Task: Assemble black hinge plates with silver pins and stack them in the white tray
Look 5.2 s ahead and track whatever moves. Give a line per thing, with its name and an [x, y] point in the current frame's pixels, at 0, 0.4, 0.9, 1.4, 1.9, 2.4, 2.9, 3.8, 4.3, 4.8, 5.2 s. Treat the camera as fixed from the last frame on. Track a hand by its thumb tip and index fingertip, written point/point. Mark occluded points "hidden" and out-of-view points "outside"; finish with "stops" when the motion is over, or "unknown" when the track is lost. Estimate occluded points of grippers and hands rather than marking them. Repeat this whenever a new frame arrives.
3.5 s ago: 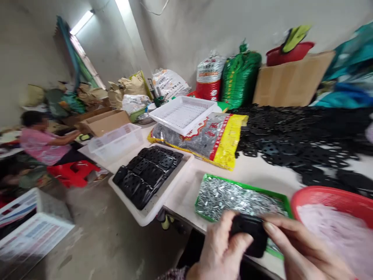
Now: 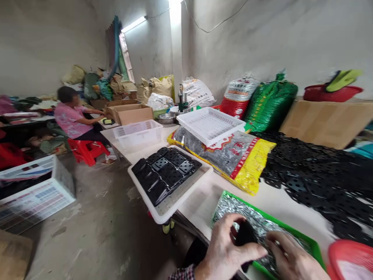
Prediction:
black hinge plate assembly: [245, 238] [253, 237] [264, 240] [270, 240] [280, 243] [279, 238] [280, 237] [257, 233] [193, 214] [147, 180] [145, 173]
silver pin: hidden [275, 235] [285, 241] [292, 245] hidden hidden hidden hidden hidden hidden hidden
left hand: [264, 253]/[245, 221] [268, 242]/[253, 219] [281, 249]/[263, 221] [279, 249]/[266, 220] [276, 247]/[277, 223] [274, 242]/[275, 218] [276, 240]/[278, 218] [266, 240]/[273, 218] [199, 205]/[214, 203] unknown
right hand: [267, 242]/[261, 242] [278, 231]/[274, 232] [290, 241]/[289, 241] [300, 249]/[297, 252] [305, 248]/[300, 246] [300, 242]/[291, 239] [299, 242]/[294, 230] [271, 235]/[246, 215] [202, 202]/[194, 203] [152, 169]/[153, 174] [149, 166]/[149, 166]

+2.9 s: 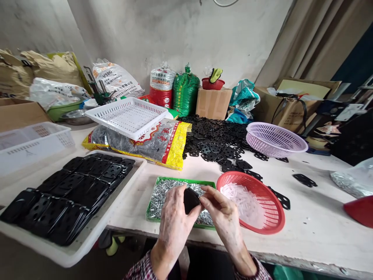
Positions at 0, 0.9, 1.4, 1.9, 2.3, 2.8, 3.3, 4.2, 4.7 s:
black hinge plate assembly: [191, 200] [163, 214] [97, 237] [24, 228] [36, 214] [26, 218] stops
left hand: [193, 202]/[189, 185] [171, 214]/[182, 190] [105, 222]/[132, 205] unknown
right hand: [200, 196]/[200, 188] [170, 210]/[158, 201] [112, 214]/[105, 221] [39, 204]/[43, 212] [46, 199]/[47, 199] [36, 200]/[42, 204] [107, 202]/[102, 204] [208, 159]/[209, 155] [197, 161]/[197, 163]

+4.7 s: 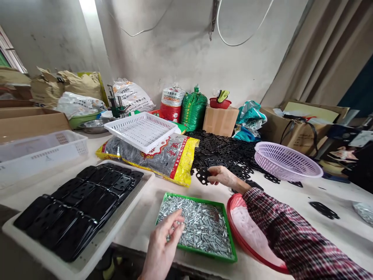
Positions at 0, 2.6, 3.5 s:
perforated black hinge plate: hidden [183, 214] [194, 215]
ribbed black hinge plate: hidden [200, 167] [195, 201]
left hand: [183, 223]/[183, 211] [185, 209]/[184, 214] [192, 207]/[189, 197]
right hand: [206, 179]/[205, 180] [200, 159]/[201, 159] [200, 211]/[198, 195]

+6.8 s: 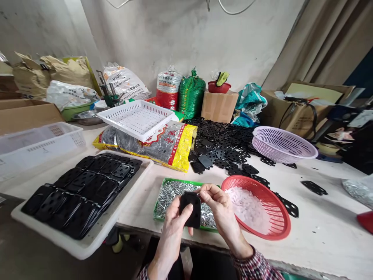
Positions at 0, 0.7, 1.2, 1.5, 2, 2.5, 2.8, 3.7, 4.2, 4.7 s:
perforated black hinge plate: hidden hidden hidden hidden hidden [171, 208] [174, 206] [180, 209] [184, 205] [175, 198]
ribbed black hinge plate: [191, 210] [189, 209] [191, 210] [192, 211] [187, 211] [175, 223] [175, 220] [177, 225] [180, 219] [175, 211]
right hand: [200, 189]/[200, 194] [199, 194]/[196, 197] [207, 197]/[196, 188] [209, 196]/[197, 185] [198, 191]/[192, 178] [193, 202]/[190, 206] [194, 204]/[189, 209] [192, 197]/[188, 201] [194, 191]/[194, 200] [194, 197]/[188, 192]

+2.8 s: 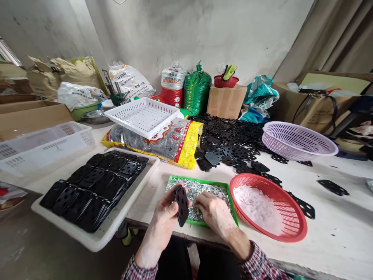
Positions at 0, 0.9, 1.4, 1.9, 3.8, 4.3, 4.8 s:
perforated black hinge plate: [181, 204] [187, 207] [192, 203] [182, 196] [207, 204] [207, 204] hidden
ribbed black hinge plate: [182, 218] [185, 222] [187, 216] [182, 209] [179, 199] [196, 211] [200, 212]
left hand: [176, 202]/[181, 186] [177, 193]/[190, 194] [183, 190]/[195, 198] [173, 186]/[185, 185] [179, 193]/[178, 184] [196, 201]/[193, 195] [200, 205]/[197, 194]
right hand: [200, 201]/[195, 207] [199, 195]/[195, 198] [201, 189]/[201, 198] [201, 195]/[195, 190] [237, 197]/[229, 201] [248, 200]/[243, 205] unknown

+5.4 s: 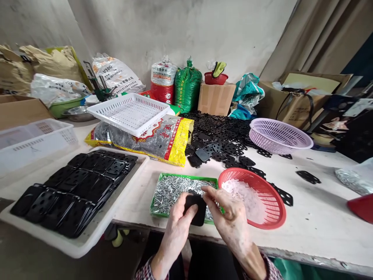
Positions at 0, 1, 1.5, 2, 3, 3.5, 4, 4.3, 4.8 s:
perforated black hinge plate: hidden [191, 202] [191, 199] [180, 197] [183, 209] hidden hidden hidden hidden
ribbed black hinge plate: [196, 209] hidden hidden [183, 206] [183, 219] [170, 203] [175, 206] [181, 210] [183, 214]
silver pin: hidden hidden hidden hidden hidden hidden [189, 191] [190, 192] [193, 198]
right hand: [207, 195]/[200, 189] [193, 195]/[190, 196] [194, 191]/[191, 189] [187, 195]/[190, 194] [189, 191]/[185, 191] [192, 202]/[190, 208] [191, 190]/[191, 196] [190, 195]/[189, 190] [196, 199]/[191, 198]

